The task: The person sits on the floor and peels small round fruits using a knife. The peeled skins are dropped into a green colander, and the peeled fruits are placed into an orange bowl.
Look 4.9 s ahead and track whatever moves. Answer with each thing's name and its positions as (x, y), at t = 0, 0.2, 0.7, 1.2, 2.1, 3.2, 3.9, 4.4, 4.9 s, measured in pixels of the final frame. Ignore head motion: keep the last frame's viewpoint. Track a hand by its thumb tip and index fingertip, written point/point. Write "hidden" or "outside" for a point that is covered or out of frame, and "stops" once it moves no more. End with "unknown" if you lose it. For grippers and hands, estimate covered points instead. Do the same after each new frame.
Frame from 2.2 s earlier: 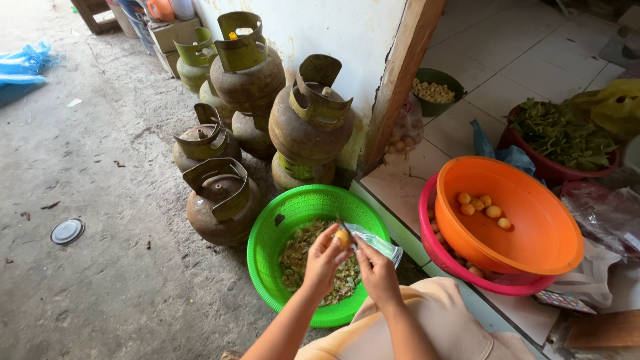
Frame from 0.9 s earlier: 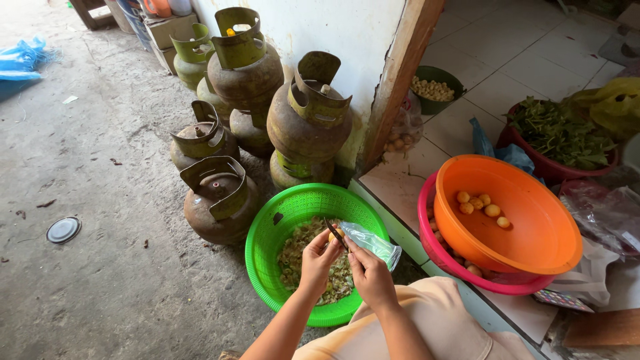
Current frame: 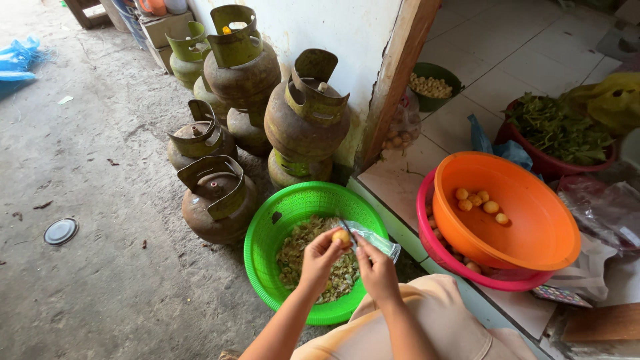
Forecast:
small kitchen knife: (351, 236) (340, 236) (351, 234) (337, 240) (338, 239) (349, 237) (340, 239) (351, 239) (336, 243)
small round yellow fruit: (342, 239) (335, 239) (345, 242) (335, 238) (334, 239) (346, 246) (336, 244) (346, 251) (334, 242)
left hand: (340, 242)/(342, 229) (334, 238)/(338, 232) (341, 242)/(348, 233) (332, 239)/(336, 224) (336, 243)/(339, 229) (348, 254)/(347, 238) (334, 244)/(339, 240) (343, 255)/(348, 242) (331, 245)/(339, 236)
right hand: (358, 248)/(354, 231) (352, 253)/(347, 236) (362, 255)/(360, 240) (348, 256)/(344, 237) (348, 256)/(345, 236) (359, 252)/(355, 238) (352, 254)/(347, 237) (360, 255)/(357, 239) (348, 260)/(343, 239)

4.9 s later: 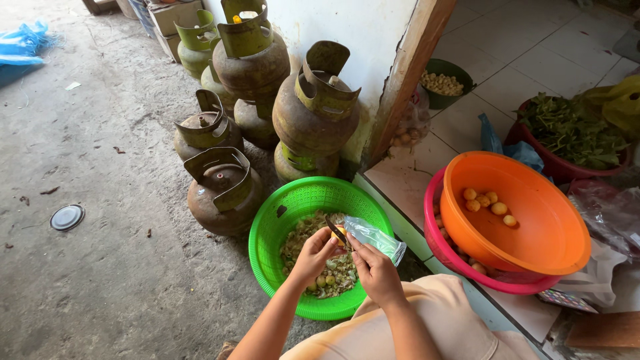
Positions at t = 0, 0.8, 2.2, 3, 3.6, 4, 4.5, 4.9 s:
small kitchen knife: (341, 236) (342, 233) (365, 226) (351, 232) (342, 236) (343, 233) (361, 233) (344, 235)
small round yellow fruit: (338, 235) (339, 237) (358, 245) (342, 233) (340, 230) (341, 234) (348, 236) (339, 234)
left hand: (335, 238)/(344, 229) (338, 239)/(342, 228) (355, 250)/(358, 235) (334, 235)/(335, 231) (331, 230)/(336, 231) (336, 231)/(337, 233) (345, 235)/(349, 233) (332, 227)/(345, 230)
right hand: (352, 253)/(348, 232) (354, 251)/(349, 231) (370, 242)/(367, 224) (358, 247)/(354, 229) (352, 252)/(348, 229) (354, 249)/(350, 229) (364, 244)/(361, 227) (354, 252)/(350, 232)

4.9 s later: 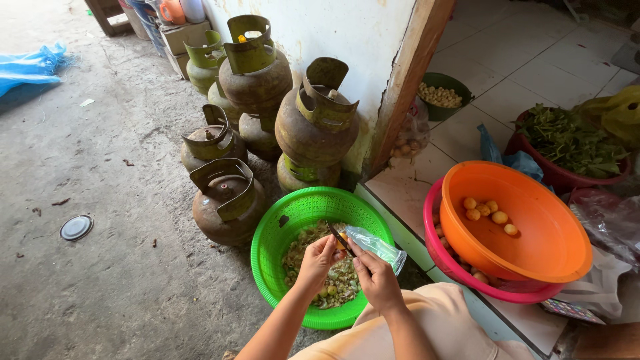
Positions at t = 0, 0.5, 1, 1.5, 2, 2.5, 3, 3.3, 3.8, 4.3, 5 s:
small kitchen knife: (344, 243) (357, 238) (348, 240) (348, 235) (365, 235) (370, 237) (420, 247) (414, 257) (405, 246) (382, 242) (380, 248)
small round yellow fruit: (340, 243) (355, 252) (344, 238) (342, 237) (348, 239) (348, 240) (398, 245) (393, 251) (375, 257) (350, 254) (356, 247)
left hand: (333, 237)/(345, 239) (350, 248)/(359, 243) (344, 242)/(348, 231) (344, 240)/(349, 232) (347, 243)/(351, 234) (346, 242)/(350, 232) (397, 250)/(403, 236) (390, 256)/(396, 239) (373, 263)/(380, 247) (348, 259)/(353, 244) (353, 251)/(357, 239)
right hand: (354, 260)/(350, 240) (363, 251)/(359, 234) (358, 256)/(354, 236) (358, 254)/(355, 234) (373, 252)/(372, 232) (377, 256)/(377, 237) (426, 277)/(430, 251) (420, 284)/(424, 259) (403, 271)/(412, 250) (384, 266)/(384, 246) (377, 272)/(371, 251)

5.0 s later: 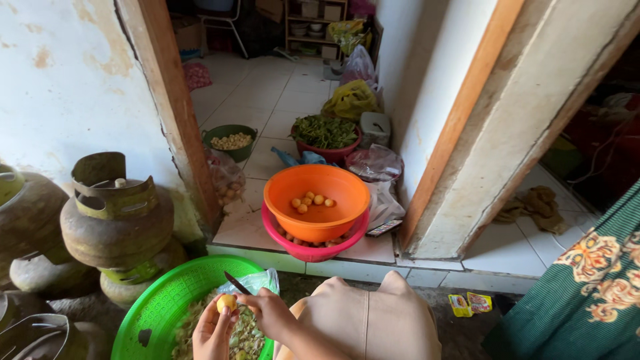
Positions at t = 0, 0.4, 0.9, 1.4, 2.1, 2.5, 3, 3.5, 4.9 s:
small kitchen knife: (241, 288) (280, 278) (423, 288) (444, 285) (330, 264) (213, 288) (198, 309) (202, 301) (209, 303)
small round yellow fruit: (227, 304) (250, 291) (382, 290) (402, 292) (296, 276) (211, 303) (197, 309) (206, 317) (207, 303)
left hand: (225, 310)/(224, 297) (249, 298)/(247, 282) (382, 297)/(382, 283) (400, 292)/(403, 278) (284, 278)/(303, 270) (207, 309)/(208, 293) (191, 314)/(195, 311) (203, 314)/(204, 314) (207, 307)/(211, 296)
right hand: (252, 309)/(236, 296) (275, 290)/(275, 268) (409, 301)/(409, 306) (431, 303)/(429, 308) (323, 282)/(323, 282) (226, 301)/(221, 277) (216, 316)/(202, 301) (219, 310)/(205, 297) (230, 308)/(215, 294)

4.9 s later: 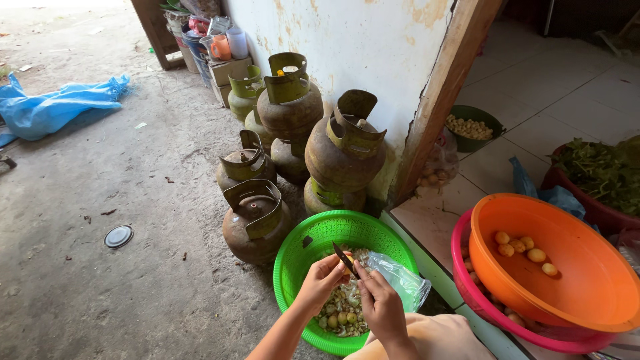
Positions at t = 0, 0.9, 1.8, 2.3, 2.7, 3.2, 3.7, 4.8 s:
small kitchen knife: (348, 263) (356, 271) (354, 270) (349, 268) (356, 266) (364, 253) (349, 272) (358, 272)
small round yellow fruit: (346, 260) (347, 277) (348, 270) (345, 264) (351, 270) (349, 270) (344, 264) (346, 269)
left hand: (344, 263)/(352, 256) (347, 278)/(351, 272) (347, 276)/(352, 261) (345, 269)/(348, 256) (351, 275)/(351, 263) (345, 276)/(350, 259) (338, 267)/(342, 258) (345, 271)/(349, 261)
right hand: (360, 283)/(357, 261) (361, 284)/(355, 263) (360, 284)/(356, 263) (360, 286)/(356, 264) (364, 284)/(361, 265) (374, 281)/(370, 258) (357, 287)/(352, 266) (363, 285)/(358, 265)

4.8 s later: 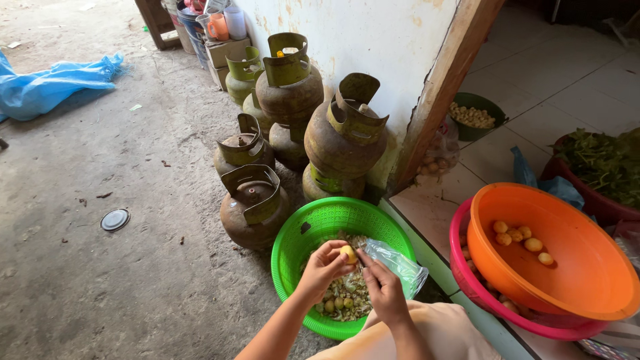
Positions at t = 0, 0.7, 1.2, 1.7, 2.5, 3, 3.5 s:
small kitchen knife: (359, 257) (364, 252) (355, 252) (386, 243) (407, 285) (475, 285) (566, 343)
small round yellow fruit: (347, 254) (355, 262) (349, 251) (367, 261) (533, 230) stops
left hand: (347, 256)/(350, 247) (353, 259)/(358, 248) (347, 252)/(350, 245) (362, 261)/(370, 254) (500, 221)/(499, 204) (462, 251)/(463, 248) (515, 320)/(522, 316)
right hand: (364, 270)/(359, 251) (369, 266)/(366, 246) (364, 269)/(359, 248) (388, 262)/(390, 243) (407, 272)/(415, 255) (468, 272)/(478, 272) (554, 326)/(573, 335)

